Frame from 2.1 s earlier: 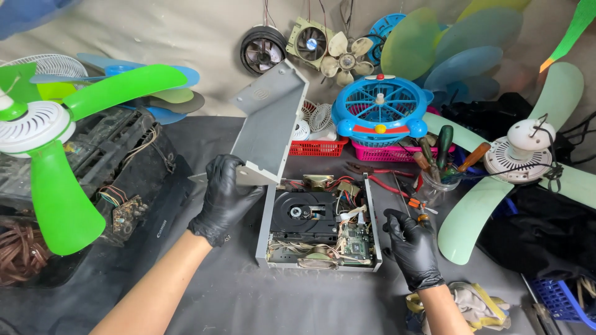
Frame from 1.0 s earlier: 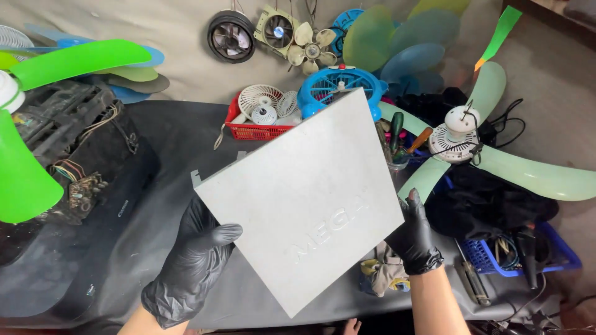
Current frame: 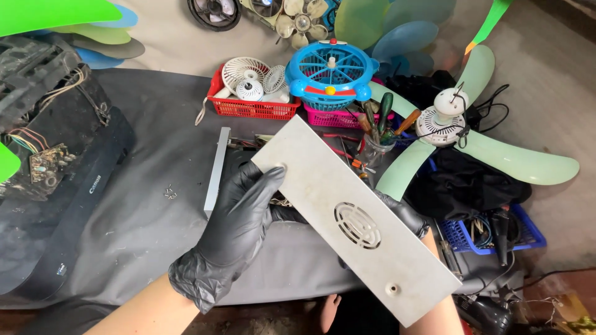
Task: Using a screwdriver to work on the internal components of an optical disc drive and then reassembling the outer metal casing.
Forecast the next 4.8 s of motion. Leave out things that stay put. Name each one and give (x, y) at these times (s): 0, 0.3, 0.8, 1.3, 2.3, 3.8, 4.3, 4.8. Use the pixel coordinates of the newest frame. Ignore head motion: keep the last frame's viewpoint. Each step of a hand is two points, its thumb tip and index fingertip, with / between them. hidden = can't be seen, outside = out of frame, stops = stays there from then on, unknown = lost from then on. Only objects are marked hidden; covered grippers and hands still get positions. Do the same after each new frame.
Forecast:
grey metal MEGA casing cover: (354, 219) (340, 216) (334, 179) (309, 166) (317, 140) (187, 79) (210, 85) (225, 88)
left hand: (280, 174)/(286, 165) (276, 174)/(280, 161) (318, 254)/(313, 207) (250, 199)/(229, 163) (196, 155)/(215, 116) (163, 196)/(161, 177) (159, 203)/(165, 180) (162, 202)/(164, 180)
right hand: (381, 193)/(371, 193) (387, 199)/(376, 195) (394, 181)/(384, 173) (396, 200)/(379, 192) (371, 178)/(360, 177) (199, 73)/(214, 60) (217, 82)/(216, 49) (233, 84)/(225, 40)

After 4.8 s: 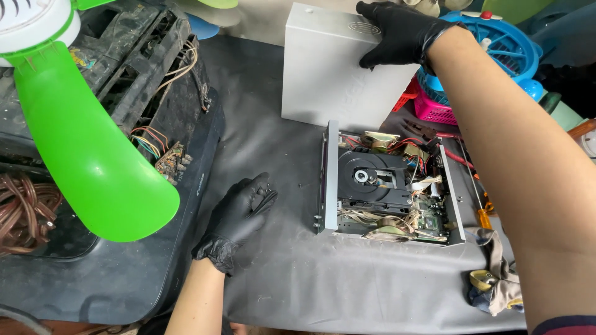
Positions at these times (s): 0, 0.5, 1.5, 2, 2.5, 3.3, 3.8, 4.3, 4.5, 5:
grey metal MEGA casing cover: (343, 67) (340, 72) (326, 110) stops
small silver screw: hidden hidden hidden (280, 168) (297, 195) (254, 163) (254, 163) (288, 180) (299, 191) (302, 202)
small silver screw: hidden hidden hidden hidden hidden hidden (270, 196) (293, 189) (306, 200) (310, 207)
left hand: (270, 204)/(268, 176) (272, 200)/(268, 177) (254, 196)/(252, 184) (272, 184)/(276, 176) (294, 201)/(294, 191) (254, 168)/(254, 166) (255, 166)/(253, 166) (288, 184)/(288, 178) (298, 195)/(300, 186) (301, 206)/(302, 197)
right hand: (366, 65)/(363, 3) (361, 74)/(358, 4) (297, 181)/(302, 179) (279, 180)/(282, 177) (299, 199)/(300, 196) (280, 196)/(279, 191) (266, 199)/(274, 189) (293, 193)/(298, 184) (304, 204)/(316, 194) (306, 214)/(311, 203)

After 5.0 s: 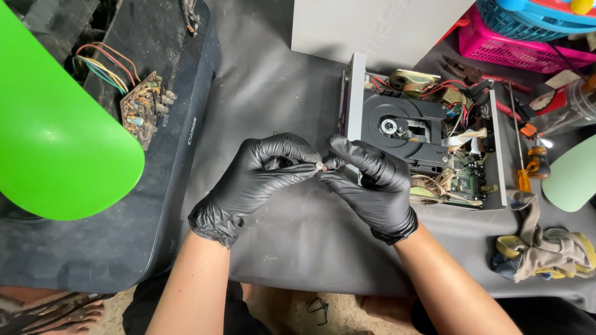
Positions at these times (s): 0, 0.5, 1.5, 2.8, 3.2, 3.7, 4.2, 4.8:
small silver screw: (325, 168) hidden hidden hidden (305, 121) stops
small silver screw: hidden hidden hidden hidden hidden (272, 144) (288, 136) (302, 134)
left hand: (317, 170)/(319, 159) (277, 142)/(279, 133) (264, 151)/(269, 138) (305, 145)/(295, 133) (261, 149)/(265, 133) (263, 151)/(273, 144) (279, 145)/(287, 133) (300, 133)/(295, 126)
right hand: (321, 178)/(329, 165) (309, 138)/(309, 133) (320, 116)/(312, 122) (304, 144)/(302, 138) (313, 103)/(306, 99) (315, 112)/(311, 121) (309, 100)/(301, 102) (318, 128)/(307, 117)

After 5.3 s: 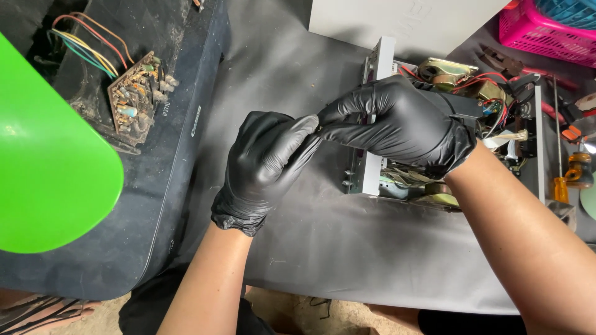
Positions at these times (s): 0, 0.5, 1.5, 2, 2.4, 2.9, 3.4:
left hand: (314, 130)/(313, 118) (269, 147)/(282, 119) (280, 147)/(287, 130) (277, 143)/(275, 139) (276, 145)/(273, 141) (283, 147)/(285, 144) (289, 148)/(292, 131)
right hand: (330, 134)/(323, 120) (340, 90)/(332, 91) (307, 114)/(309, 123) (296, 139)/(308, 135) (284, 131)/(298, 128) (312, 130)/(313, 123) outside

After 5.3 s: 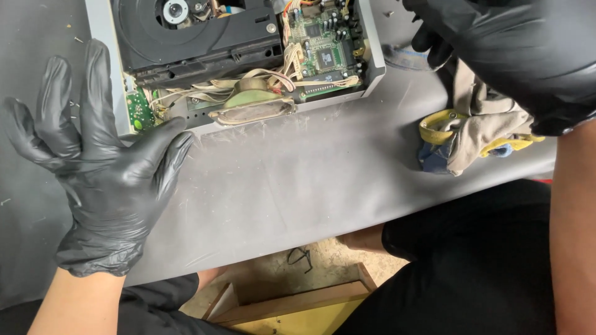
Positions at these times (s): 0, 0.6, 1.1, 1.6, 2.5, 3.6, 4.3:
grey metal MEGA casing cover: outside outside outside outside outside hidden (151, 3)
left hand: (201, 128)/(192, 120) (201, 124)/(192, 128) (192, 125)/(190, 136) (190, 126)/(181, 145) (186, 132)/(180, 143) (116, 220)/outside (180, 206)/(119, 136)

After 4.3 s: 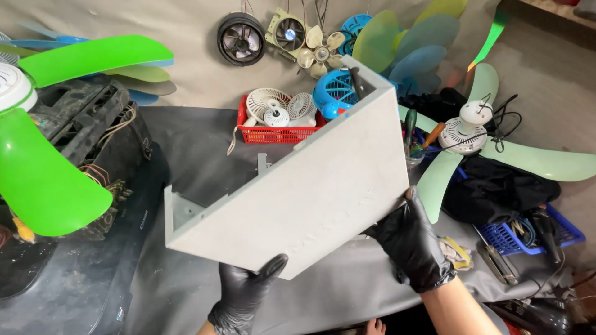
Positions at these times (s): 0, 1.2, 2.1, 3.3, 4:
grey metal MEGA casing cover: (312, 191) (318, 170) (306, 173) (283, 151) (339, 171)
left hand: (286, 269)/(259, 234) (259, 193)/(260, 177) (253, 199)/(254, 178) (295, 203)/(261, 182) (275, 203)/(269, 183)
right hand: (408, 187)/(388, 176) (369, 175)/(363, 177) (356, 181)/(349, 183) (361, 184)/(350, 187) (393, 171)/(390, 169)

